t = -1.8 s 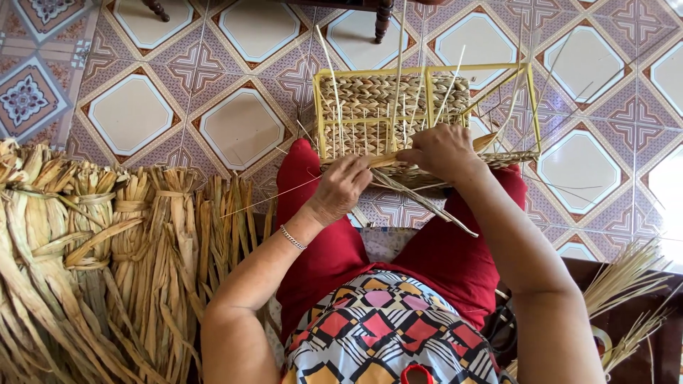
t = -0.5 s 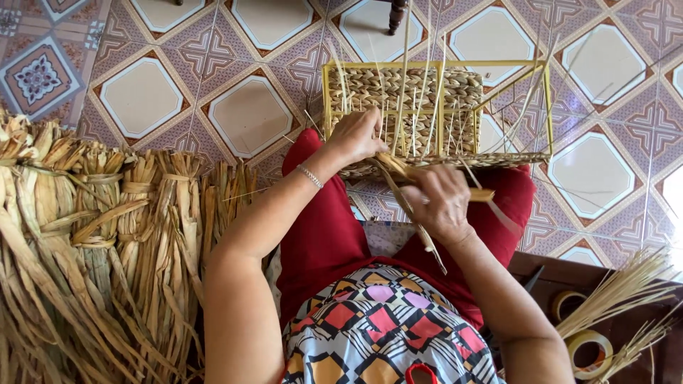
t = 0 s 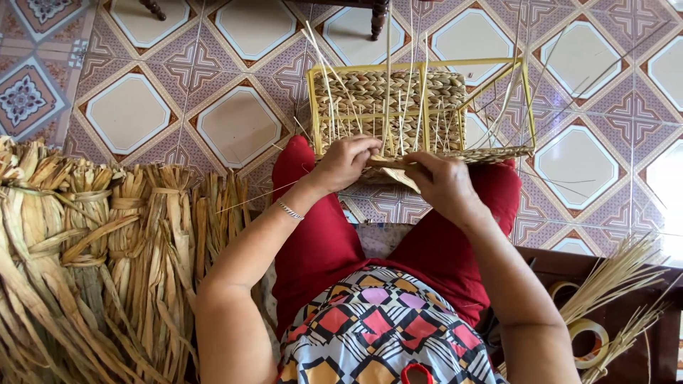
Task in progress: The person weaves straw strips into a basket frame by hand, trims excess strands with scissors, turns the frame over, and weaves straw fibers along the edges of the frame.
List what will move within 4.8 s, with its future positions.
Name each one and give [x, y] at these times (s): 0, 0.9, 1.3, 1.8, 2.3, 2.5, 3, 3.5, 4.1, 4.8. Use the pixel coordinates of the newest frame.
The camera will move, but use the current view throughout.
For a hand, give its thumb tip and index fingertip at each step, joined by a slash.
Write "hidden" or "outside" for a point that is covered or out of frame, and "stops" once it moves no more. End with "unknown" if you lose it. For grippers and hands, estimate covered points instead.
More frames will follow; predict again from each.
short dried straw strip: [390, 163] [401, 185] [402, 184] [403, 186] [404, 187] [402, 193] [427, 157] [443, 160] [388, 158] [424, 173]
left hand: [372, 156]/[382, 151] [386, 156]/[387, 156] [391, 158]/[384, 154] [381, 151]/[376, 148] [383, 142]/[386, 140] [388, 149]/[396, 145] [392, 164]/[399, 152] [388, 162]/[391, 159] [392, 158]/[385, 155] [391, 143]/[390, 139]
right hand: [405, 173]/[404, 161] [409, 150]/[402, 147] [412, 152]/[417, 152] [397, 158]/[417, 163] [419, 173]/[418, 167] [407, 188]/[395, 170] [402, 164]/[409, 144] [399, 171]/[398, 165] [407, 159]/[427, 160] [436, 193]/[438, 182]

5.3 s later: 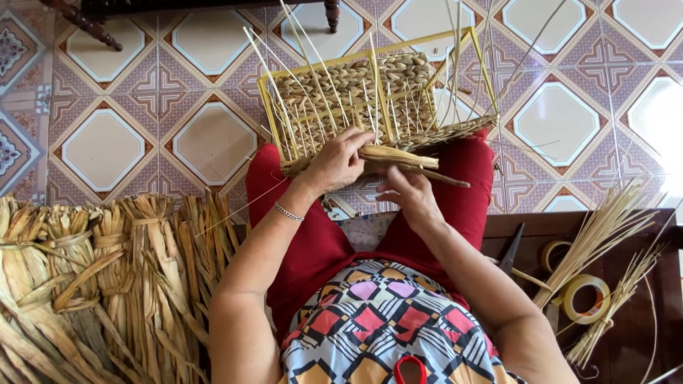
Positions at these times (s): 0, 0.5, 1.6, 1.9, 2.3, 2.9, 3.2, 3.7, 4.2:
yellow wire basket frame, partly woven: [377, 107] [376, 108] [371, 109] [374, 107] [374, 111] [364, 116] [368, 118] [372, 130] [377, 134]
short dried straw strip: [397, 156] [401, 156] [376, 160] [376, 163] [383, 178] [380, 177] [378, 181] [368, 192] [376, 196]
left hand: [359, 159]/[374, 137] [370, 159]/[376, 136] [372, 147]/[368, 146] [370, 138]/[364, 140] [370, 138]/[368, 129] [361, 142]/[362, 133] [358, 144]/[360, 137] [355, 153]/[355, 144] [364, 153]/[363, 145]
right hand: [394, 172]/[387, 167] [379, 166]/[377, 157] [380, 137]/[384, 130] [384, 153]/[390, 150] [414, 183]/[408, 169] [403, 155]/[393, 130] [394, 164]/[387, 138] [389, 180]/[383, 154] [412, 188]/[411, 173]

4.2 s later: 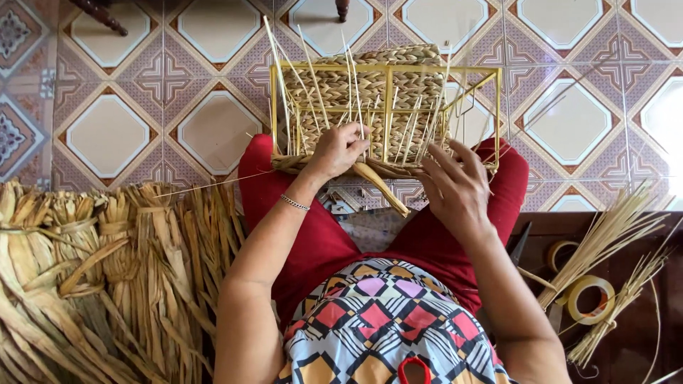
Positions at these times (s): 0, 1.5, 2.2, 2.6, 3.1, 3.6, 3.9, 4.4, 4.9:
yellow wire basket frame, partly woven: [384, 123] [364, 135] [374, 132] [381, 123] [388, 113] [382, 115] [384, 113] [383, 119] [380, 122]
short dried straw strip: [380, 187] [367, 181] [365, 183] [380, 187] [384, 180] [372, 174] [385, 183] hidden hidden
long dried straw strip: hidden [194, 277] [322, 229] [488, 221] [468, 190] [463, 179] [462, 187] [468, 177] [470, 185]
left hand: [369, 142]/[369, 134] [191, 256]/[194, 261] [314, 235]/[312, 230] [366, 161]/[364, 145] [362, 162]/[361, 160] [368, 154]/[365, 151] [369, 143]/[366, 114] [366, 161]/[376, 155] [365, 144]/[369, 144]
right hand: [418, 178]/[418, 162] [377, 166]/[364, 161] [345, 215]/[338, 198] [576, 157]/[571, 147] [392, 159]/[397, 156] [374, 160]/[385, 154] [384, 180]/[375, 166] [394, 152]/[396, 139] [394, 149]/[394, 124]

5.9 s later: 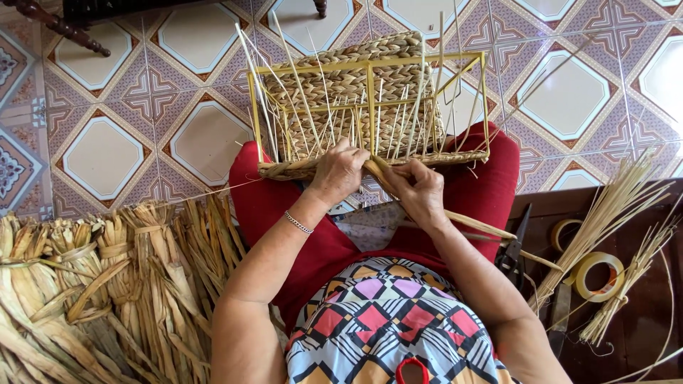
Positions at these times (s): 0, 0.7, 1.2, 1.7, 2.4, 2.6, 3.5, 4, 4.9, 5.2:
long dried straw strip: [448, 214] [432, 190] [455, 168] [424, 216] [435, 212] [437, 211] [433, 210] [465, 238] [401, 210] [391, 213]
long dried straw strip: hidden hidden hidden hidden hidden hidden [195, 239] [351, 212] [484, 196] [481, 180]
left hand: [356, 156]/[363, 159] [360, 157]/[378, 148] [396, 141]/[392, 146] [370, 153]/[385, 147] [353, 168]/[368, 155] [291, 185]/[297, 177] [211, 255]/[210, 255] [327, 240]/[335, 228] [361, 183]/[370, 175] [367, 181]/[372, 169]
right hand: [388, 171]/[395, 171] [411, 191]/[416, 182] [427, 171]/[428, 161] [410, 218]/[405, 210] [400, 183]/[398, 163] [387, 175]/[381, 161] [394, 170]/[389, 164] [390, 191]/[380, 175] [411, 174]/[414, 166] [387, 166]/[397, 167]

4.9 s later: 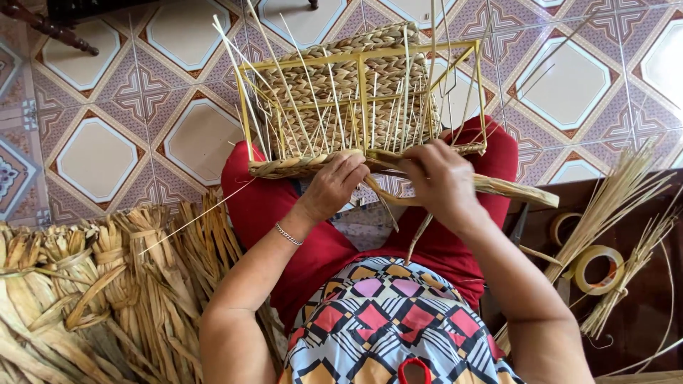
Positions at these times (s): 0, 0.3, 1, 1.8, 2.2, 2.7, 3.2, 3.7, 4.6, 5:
long dried straw strip: [480, 183] [477, 168] [478, 171] [492, 154] [472, 152] [468, 183] [469, 181] [458, 196] [450, 185] [448, 181]
left hand: [358, 175]/[366, 166] [363, 173]/[367, 159] [381, 157]/[387, 151] [390, 174]/[387, 162] [385, 160]/[383, 155] [381, 142]/[380, 150] [385, 135]/[378, 131] [379, 134]/[373, 131] stops
right hand: [406, 164]/[409, 155] [383, 157]/[393, 157] [417, 164]/[420, 150] [418, 143]/[427, 145] [412, 159]/[425, 149] [404, 168]/[424, 164] [515, 200]/[522, 198] [511, 242]/[520, 247] [475, 140]/[468, 141] [436, 126]/[435, 127]

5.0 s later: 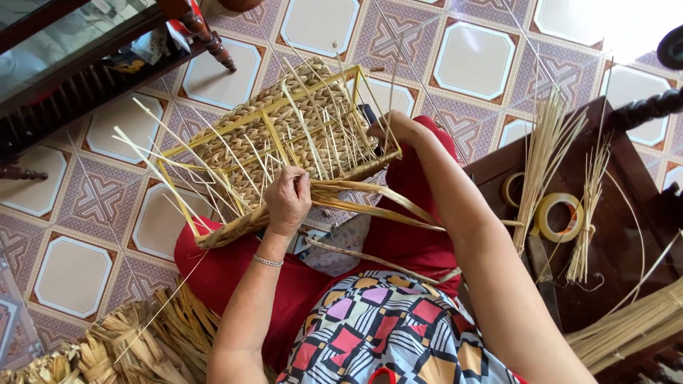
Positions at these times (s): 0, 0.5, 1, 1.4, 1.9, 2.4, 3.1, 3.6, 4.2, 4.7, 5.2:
long dried straw strip: [384, 192] [385, 187] [387, 185] [375, 191] [417, 192] [376, 167] [406, 163] [419, 181] [417, 185] [423, 193] [408, 185]
left hand: [305, 171]/[300, 170] [305, 165]/[300, 163] [310, 164]/[311, 158] [308, 195]/[330, 172] [328, 193]/[334, 178] [348, 192]/[333, 186] [318, 185]/[319, 190] [336, 173]/[328, 169] [326, 169]/[319, 168] stops
right hand: [372, 135]/[372, 135] [422, 74]/[419, 75] [354, 212]/[358, 197] [375, 212]/[376, 196] [350, 198]/[347, 196] [383, 159]/[387, 166] [339, 173]/[352, 164] [355, 180]/[365, 177] [349, 182]/[362, 182] [357, 186]/[371, 185] [438, 197]/[458, 188]

